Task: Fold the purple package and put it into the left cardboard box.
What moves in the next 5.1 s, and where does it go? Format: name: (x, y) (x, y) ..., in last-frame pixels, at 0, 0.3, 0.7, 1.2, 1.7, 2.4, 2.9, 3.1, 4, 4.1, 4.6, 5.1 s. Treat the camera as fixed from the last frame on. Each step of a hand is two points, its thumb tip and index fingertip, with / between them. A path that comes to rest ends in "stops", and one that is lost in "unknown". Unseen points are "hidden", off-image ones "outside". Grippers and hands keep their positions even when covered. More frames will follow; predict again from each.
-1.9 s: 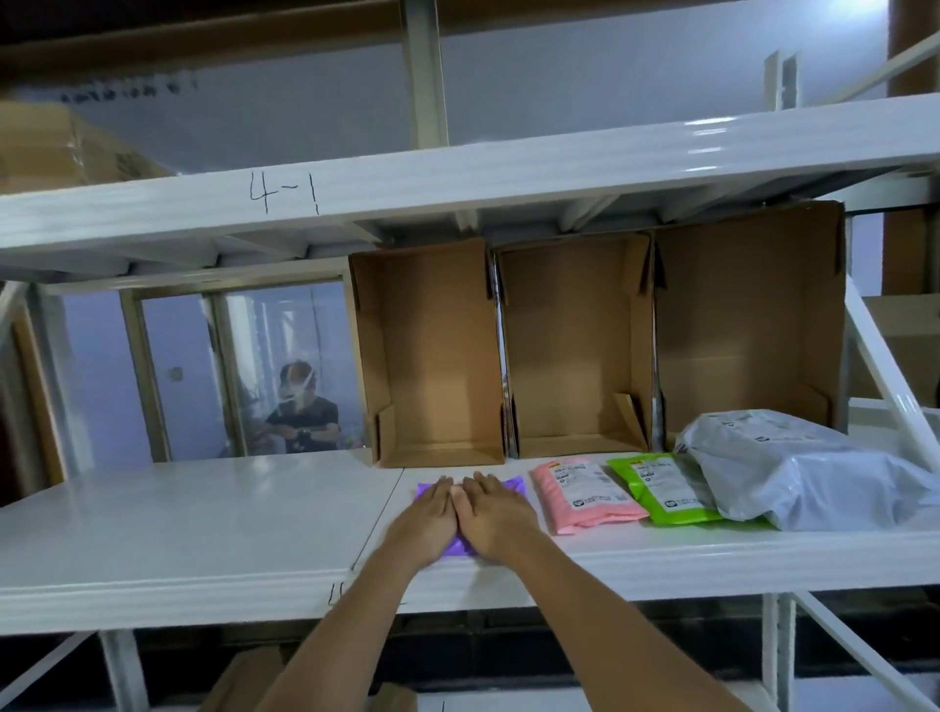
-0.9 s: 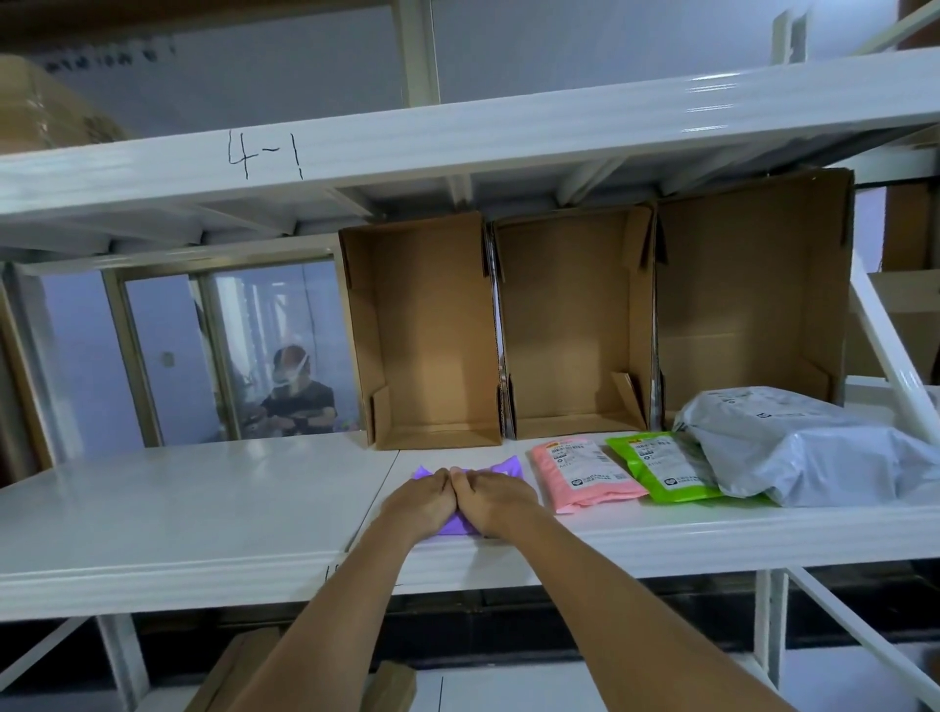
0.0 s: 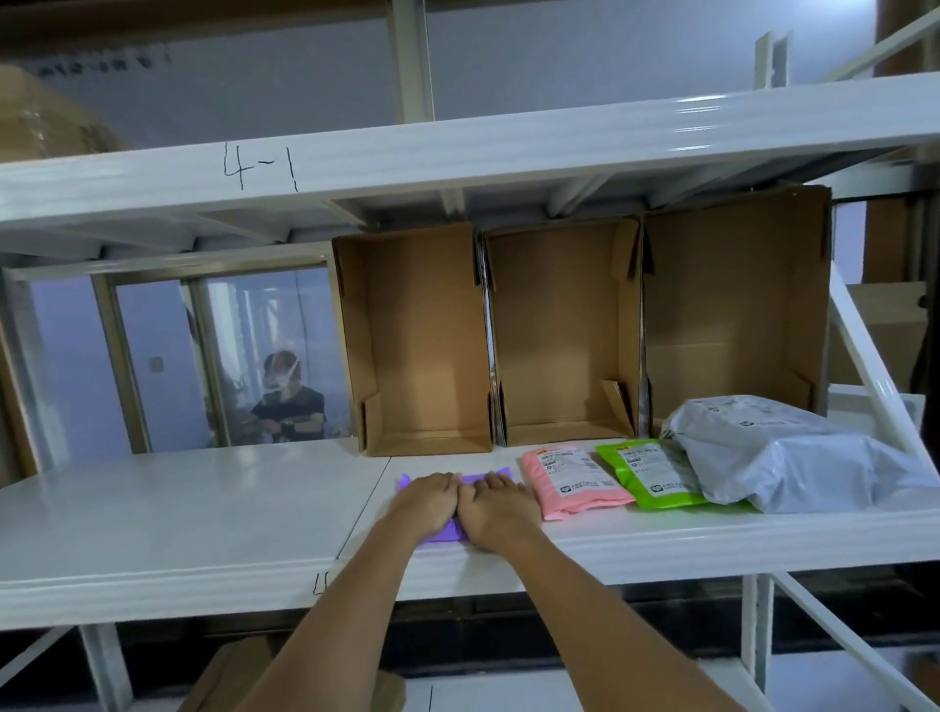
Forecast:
purple mailer package: (454, 508) (452, 509) (440, 507) (440, 494) (442, 501) (446, 498) (439, 503) (439, 501) (436, 469) (444, 479) (459, 499) (463, 497)
left hand: (453, 478)/(450, 482) (447, 480)/(439, 483) (394, 483)/(387, 476) (452, 503)/(417, 474) (428, 474)/(406, 483) (447, 482)/(448, 484) (429, 473)/(419, 469) (426, 472)/(418, 465) (398, 408)/(439, 429) (443, 437)/(455, 448) (438, 501)/(433, 492) (448, 492)/(447, 453)
right hand: (467, 480)/(483, 479) (466, 483)/(485, 481) (462, 484)/(488, 484) (453, 494)/(461, 475) (451, 505)/(478, 508) (440, 465)/(444, 492) (439, 472)/(480, 468) (444, 473)/(487, 468) (418, 437)/(416, 444) (432, 456)/(441, 452) (500, 443)/(496, 426) (442, 465)/(449, 462)

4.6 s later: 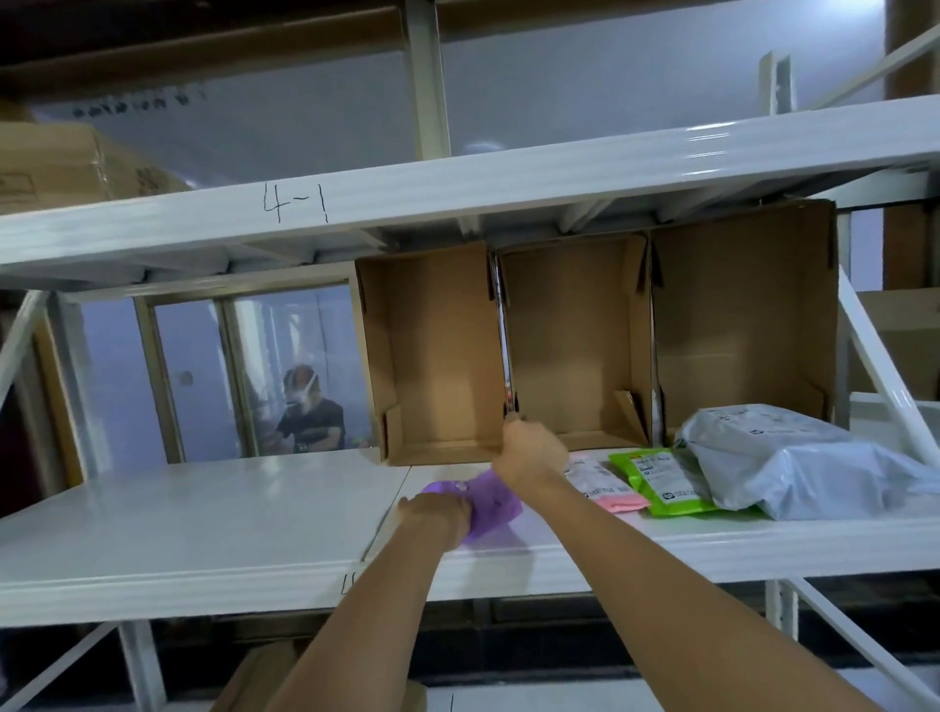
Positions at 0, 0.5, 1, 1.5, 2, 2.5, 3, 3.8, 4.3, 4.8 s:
purple mailer package: (477, 505) (481, 504) (471, 510) (472, 509) (471, 513) (465, 512) (466, 511) (470, 517) (466, 516) (454, 505)
left hand: (456, 507)/(452, 499) (467, 498)/(465, 462) (468, 506)/(472, 496) (478, 500)/(473, 509) (475, 491)/(455, 520) (452, 496)/(446, 491) (456, 502)/(451, 523) (472, 492)/(468, 490) (458, 481)/(429, 494) (432, 482)/(432, 489)
right hand: (515, 451)/(512, 436) (460, 472)/(467, 471) (461, 478)/(467, 495) (459, 476)/(467, 503) (468, 474)/(496, 505) (470, 488)/(478, 473) (462, 487)/(492, 492) (467, 476)/(470, 493) (481, 481)/(512, 491) (449, 470)/(482, 480)

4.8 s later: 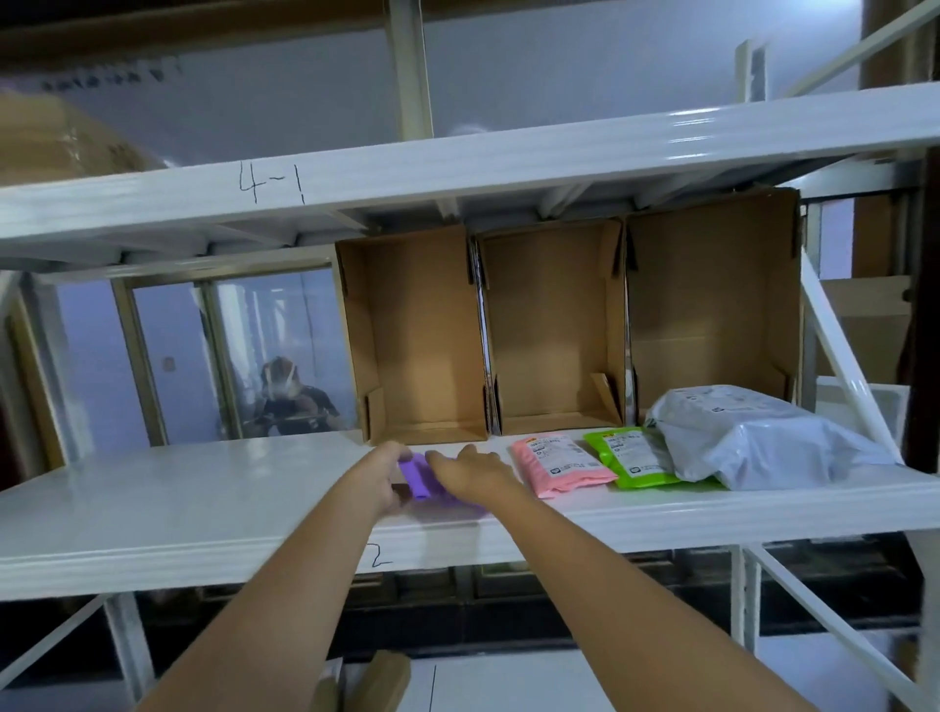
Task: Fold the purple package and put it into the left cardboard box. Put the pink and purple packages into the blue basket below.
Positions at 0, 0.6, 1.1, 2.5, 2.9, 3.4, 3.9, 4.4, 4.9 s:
purple mailer package: (432, 480) (482, 475) (484, 473) (454, 481) (506, 567) (571, 687) outside outside outside
pink mailer package: (561, 462) (550, 473) (567, 458) (512, 491) (569, 585) (624, 710) outside outside outside
left hand: (410, 459)/(411, 465) (481, 462)/(491, 472) (482, 478)/(423, 464) (490, 519)/(491, 490) (554, 615)/(561, 576) outside/(612, 690) outside outside outside
right hand: (426, 446)/(460, 457) (554, 441)/(553, 443) (548, 465)/(571, 459) (499, 477)/(517, 474) (562, 586)/(557, 565) outside/(618, 697) outside outside outside

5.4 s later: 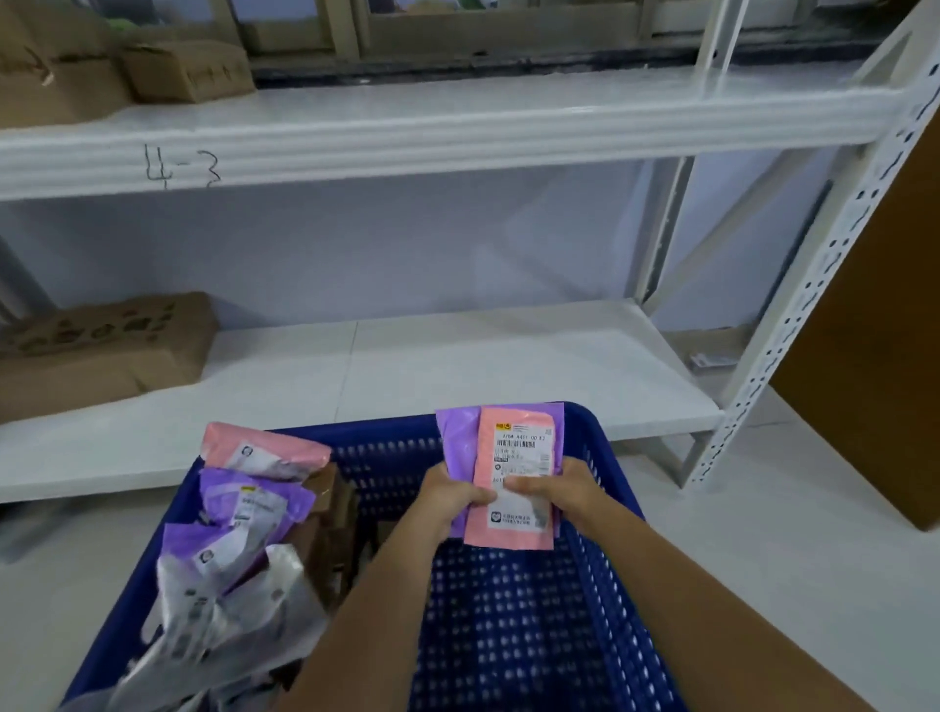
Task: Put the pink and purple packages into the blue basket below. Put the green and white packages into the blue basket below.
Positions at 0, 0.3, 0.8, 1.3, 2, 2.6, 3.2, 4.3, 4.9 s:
purple mailer package: (466, 458) (483, 487) (493, 515) (492, 526) (492, 527) (493, 532) (493, 532) hidden hidden
pink mailer package: (513, 477) (525, 510) (531, 531) (524, 545) (526, 548) (531, 542) (531, 542) hidden hidden
left hand: (496, 501)/(485, 478) (509, 510)/(498, 495) (510, 542)/(495, 525) (498, 543)/(493, 534) (490, 545)/(479, 540) (445, 412)/(452, 416) (457, 184)/(452, 206) unknown
right hand: (506, 492)/(513, 473) (516, 521)/(533, 500) (527, 539)/(547, 517) (531, 547)/(544, 534) (525, 529)/(549, 528) (536, 416)/(544, 425) (569, 174)/(570, 180) unknown

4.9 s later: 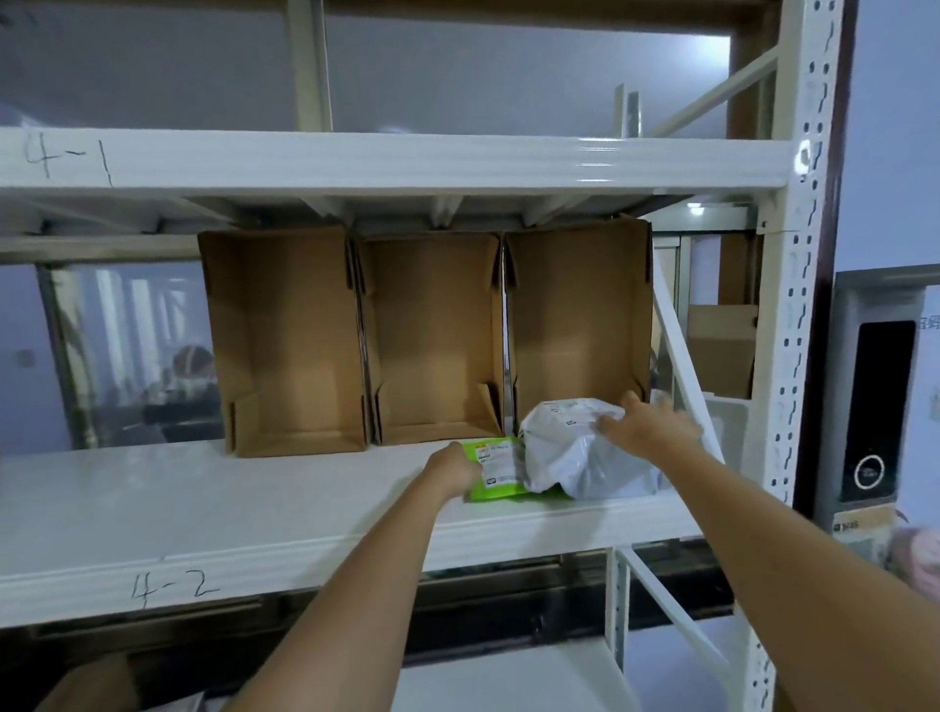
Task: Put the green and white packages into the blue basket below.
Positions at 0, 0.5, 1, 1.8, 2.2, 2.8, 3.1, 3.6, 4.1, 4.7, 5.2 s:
green mailer package: (496, 467) (458, 436) (472, 412) (471, 421) (473, 451) (450, 682) outside outside outside outside outside
large grey-white mailer package: (587, 449) (541, 451) (483, 464) (481, 476) (465, 467) (427, 685) outside outside outside outside outside
left hand: (476, 466)/(467, 466) (451, 443)/(455, 426) (459, 414)/(450, 404) (471, 440)/(464, 445) (475, 477)/(477, 456) (418, 664)/(466, 613) outside outside outside outside outside
right hand: (599, 415)/(628, 402) (548, 424)/(578, 413) (520, 424)/(520, 421) (493, 427)/(505, 448) (473, 445)/(467, 442) (466, 662)/(429, 612) outside outside outside outside outside

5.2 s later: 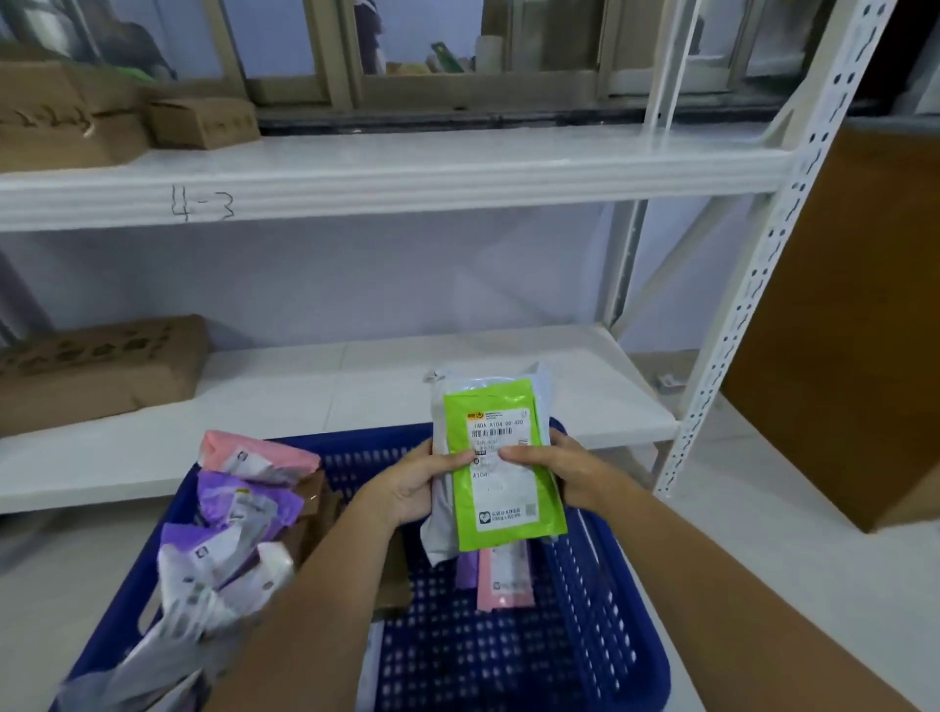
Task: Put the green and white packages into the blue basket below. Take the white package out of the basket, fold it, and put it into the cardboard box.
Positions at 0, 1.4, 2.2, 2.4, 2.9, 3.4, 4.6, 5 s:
green mailer package: (502, 464) (527, 608) (531, 618) (529, 617) (509, 625) stops
large grey-white mailer package: (482, 455) (501, 550) (501, 551) (496, 546) (457, 564) stops
crumpled white mailer with barcode: (191, 631) (191, 631) (191, 631) (191, 631) (191, 631) (191, 631) (236, 630) (218, 646)
left hand: (486, 464)/(485, 445) (517, 601)/(490, 576) (506, 615)/(463, 584) (500, 606)/(464, 579) (384, 490)/(370, 488) (166, 529)/(140, 527) (222, 559)/(212, 538) (206, 592)/(164, 615)
right hand: (497, 464)/(497, 444) (508, 592)/(535, 577) (530, 604)/(550, 580) (522, 583)/(552, 552) (432, 517)/(455, 489) (258, 555)/(281, 535) (259, 598)/(285, 585) (245, 644)/(299, 636)

